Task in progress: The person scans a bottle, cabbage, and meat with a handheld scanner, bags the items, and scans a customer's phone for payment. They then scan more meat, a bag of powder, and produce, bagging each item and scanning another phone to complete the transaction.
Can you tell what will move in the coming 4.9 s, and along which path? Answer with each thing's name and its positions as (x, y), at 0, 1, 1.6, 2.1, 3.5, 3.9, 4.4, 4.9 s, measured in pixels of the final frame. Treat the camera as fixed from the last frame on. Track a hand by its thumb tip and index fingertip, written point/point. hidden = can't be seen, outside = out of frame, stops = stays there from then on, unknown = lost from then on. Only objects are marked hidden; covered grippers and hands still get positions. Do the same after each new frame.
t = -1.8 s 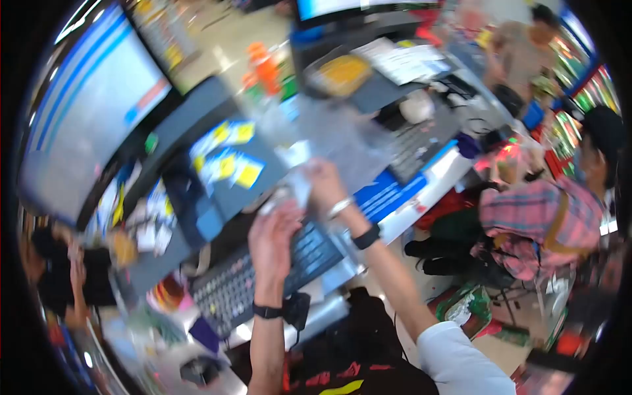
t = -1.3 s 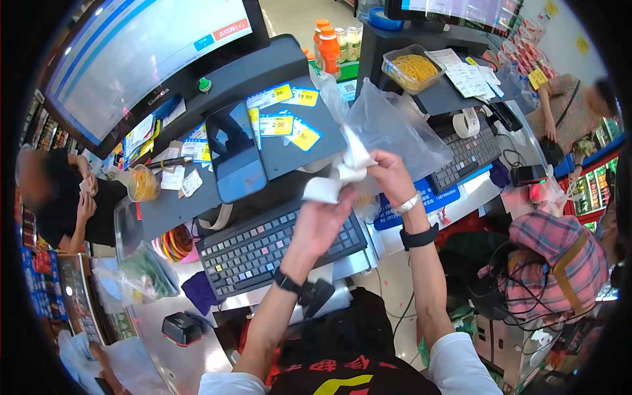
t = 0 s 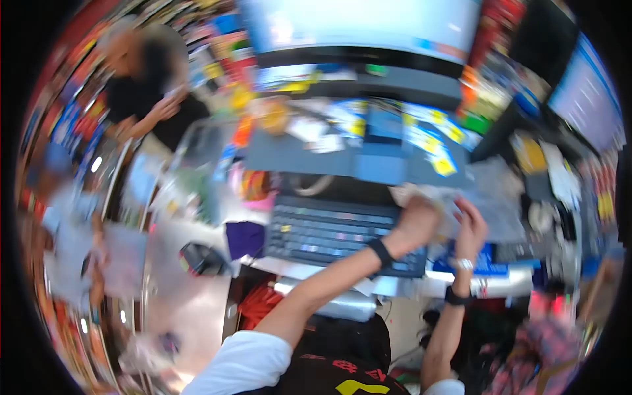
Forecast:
left hand: (434, 223)/(432, 219) (210, 323)/(199, 315) (210, 321)/(200, 314) (213, 320)/(201, 313) (212, 321)/(201, 313) (210, 320)/(200, 312) (179, 240)/(180, 237) (167, 195)/(157, 188)
right hand: (464, 212)/(459, 200) (200, 300)/(189, 285) (214, 305)/(211, 291) (220, 310)/(219, 301) (189, 277)/(189, 258) (189, 278)/(192, 249) (196, 275)/(200, 247) (196, 265)/(195, 236)

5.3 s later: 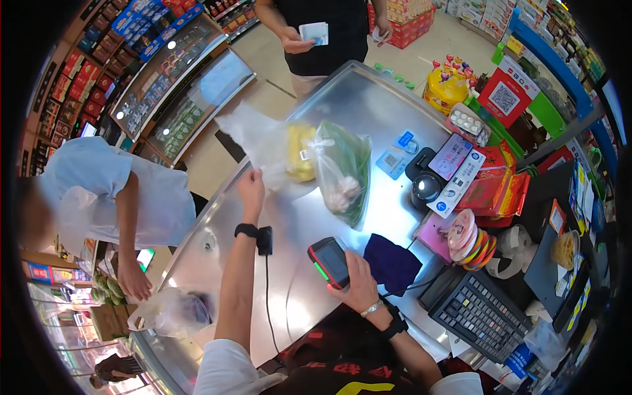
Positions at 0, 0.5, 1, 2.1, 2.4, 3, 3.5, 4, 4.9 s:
black and red barcode scanner: (330, 262) (330, 262) hidden (295, 256) (250, 261) (303, 263) (367, 284) (391, 274) (286, 263)
plastic bag of yellow produce: (288, 151) (243, 227) hidden (248, 240) (244, 244) (236, 249) stops
plastic bag of green vegetables and garlic: (343, 173) (343, 173) (343, 173) (343, 173) (343, 173) (343, 173) (343, 176) (294, 252) (290, 297)
left hand: (258, 170)/(258, 176) (231, 264)/(234, 269) unknown

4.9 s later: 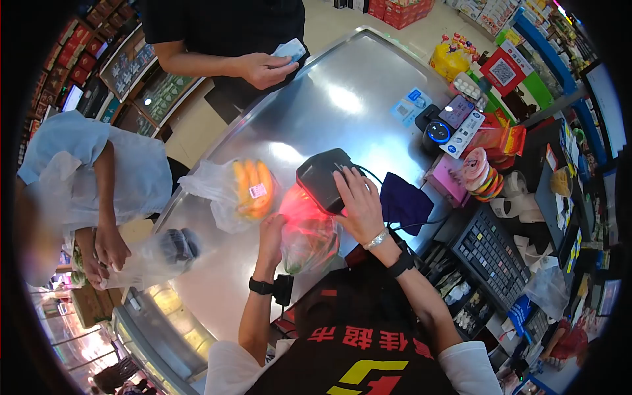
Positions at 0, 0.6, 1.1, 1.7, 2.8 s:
black and red barcode scanner: (325, 180) (356, 222) (379, 218) (365, 222) (337, 217)
plastic bag of green vegetables and garlic: (308, 235) (314, 223) (311, 227) (314, 200) (271, 210)
left hand: (284, 217)/(288, 218) (304, 188)/(290, 174) (314, 188)/(301, 178) (334, 206)/(327, 184) (241, 179)/(258, 174)
right hand: (339, 212)/(344, 170) (352, 250)/(378, 214) (365, 239)/(400, 215) (353, 245)/(382, 212) (344, 252)/(372, 214)

